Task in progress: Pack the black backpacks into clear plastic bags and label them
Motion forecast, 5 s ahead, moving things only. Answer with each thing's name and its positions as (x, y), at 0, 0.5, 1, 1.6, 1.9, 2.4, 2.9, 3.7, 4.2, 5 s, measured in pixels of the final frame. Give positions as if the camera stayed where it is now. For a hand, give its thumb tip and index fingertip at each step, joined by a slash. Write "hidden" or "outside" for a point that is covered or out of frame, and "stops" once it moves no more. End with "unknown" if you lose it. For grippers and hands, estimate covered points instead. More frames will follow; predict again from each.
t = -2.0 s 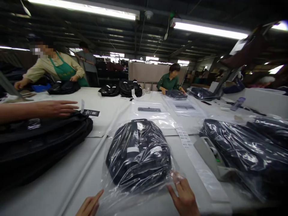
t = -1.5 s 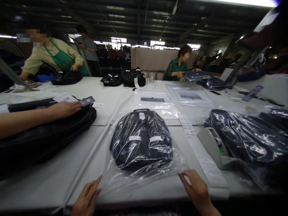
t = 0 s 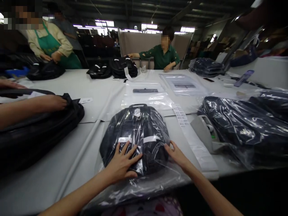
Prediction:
clear plastic bag: (136, 151) (136, 149) (136, 150) (133, 153) (134, 151) (133, 152) (133, 152) (135, 147) (135, 148) (134, 142)
left hand: (137, 173)/(142, 151) (136, 172)/(138, 148) (112, 197)/(119, 182) (126, 170)/(135, 158) (122, 172)/(132, 166) (122, 176)/(131, 169) (118, 181)/(128, 178) (125, 201)/(130, 177) (123, 189)/(127, 183) (120, 166)/(127, 161)
right hand: (171, 144)/(171, 142) (166, 153)/(173, 136) (189, 179)/(181, 170) (155, 163)/(146, 156) (159, 164)/(150, 162) (159, 168)/(150, 166) (157, 173)/(152, 172) (163, 177)/(156, 176) (160, 186)/(161, 178) (161, 163)/(158, 163)

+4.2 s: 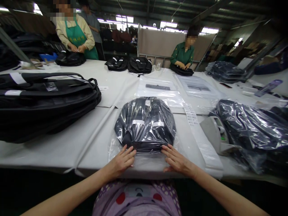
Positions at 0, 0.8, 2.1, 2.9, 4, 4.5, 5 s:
clear plastic bag: (145, 133) (146, 127) (143, 135) (143, 134) (146, 137) stops
left hand: (131, 164)/(135, 160) (133, 143)/(138, 142) (129, 178)/(134, 165) (147, 149)/(156, 141) (152, 154)/(161, 144) unknown
right hand: (165, 168)/(166, 162) (169, 149)/(165, 149) (156, 152)/(151, 136) (155, 141)/(151, 131) (177, 177)/(169, 171) (170, 171)/(165, 168) (170, 178)/(166, 175)

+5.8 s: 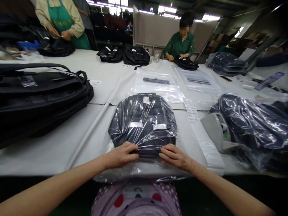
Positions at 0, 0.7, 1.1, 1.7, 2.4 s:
left hand: (135, 157)/(137, 157) (131, 164)/(136, 162) (134, 185)/(136, 166) (133, 174)/(137, 163) (129, 164)/(131, 165)
right hand: (165, 161)/(160, 157) (164, 160)/(161, 161) (167, 185)/(163, 168) (169, 167)/(165, 166) (167, 161)/(163, 160)

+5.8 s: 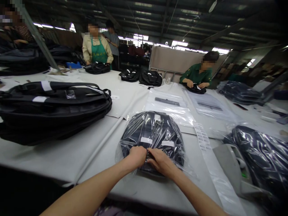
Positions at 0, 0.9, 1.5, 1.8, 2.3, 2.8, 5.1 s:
left hand: (147, 158)/(145, 156) (124, 176)/(130, 167) (108, 145)/(106, 144) (166, 174)/(160, 170) (163, 160)/(162, 154) (163, 159)/(159, 158) unknown
right hand: (149, 159)/(146, 150) (147, 153)/(149, 156) (148, 152)/(149, 156) (149, 155)/(150, 155) (189, 149)/(182, 137) (194, 158)/(190, 163) (249, 180)/(253, 180)

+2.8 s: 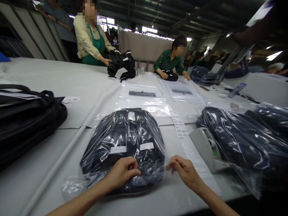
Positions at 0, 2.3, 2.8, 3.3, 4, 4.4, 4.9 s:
piece of clear tape: hidden hidden (214, 154) (214, 168) (170, 177) (146, 166) (147, 155)
right hand: (172, 161)/(169, 167) (221, 163)/(223, 159) (216, 153)/(215, 156) (222, 172)/(220, 175) (173, 173)/(175, 179) (150, 168)/(148, 169) (147, 156)/(150, 151)

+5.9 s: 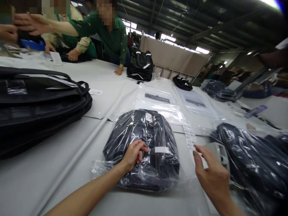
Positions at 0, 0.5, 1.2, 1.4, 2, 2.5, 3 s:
black backpack: (142, 150) (143, 148) (144, 148) (143, 148) (143, 146) (143, 147) (142, 144)
clear plastic bag: (141, 151) (142, 149) (143, 150) (142, 150) (142, 148) (142, 148) (143, 145)
left hand: (144, 142)/(146, 146) (159, 173)/(157, 172) (158, 162)/(160, 165) (156, 160)/(155, 165) (163, 183)/(171, 172) (161, 183)/(172, 175) (160, 179)/(172, 174)
right hand: (192, 156)/(191, 146) (175, 173)/(177, 179) (172, 163)/(173, 168) (169, 160)/(171, 166) (170, 163)/(171, 164) (174, 172)/(169, 167) (250, 175)/(246, 174)

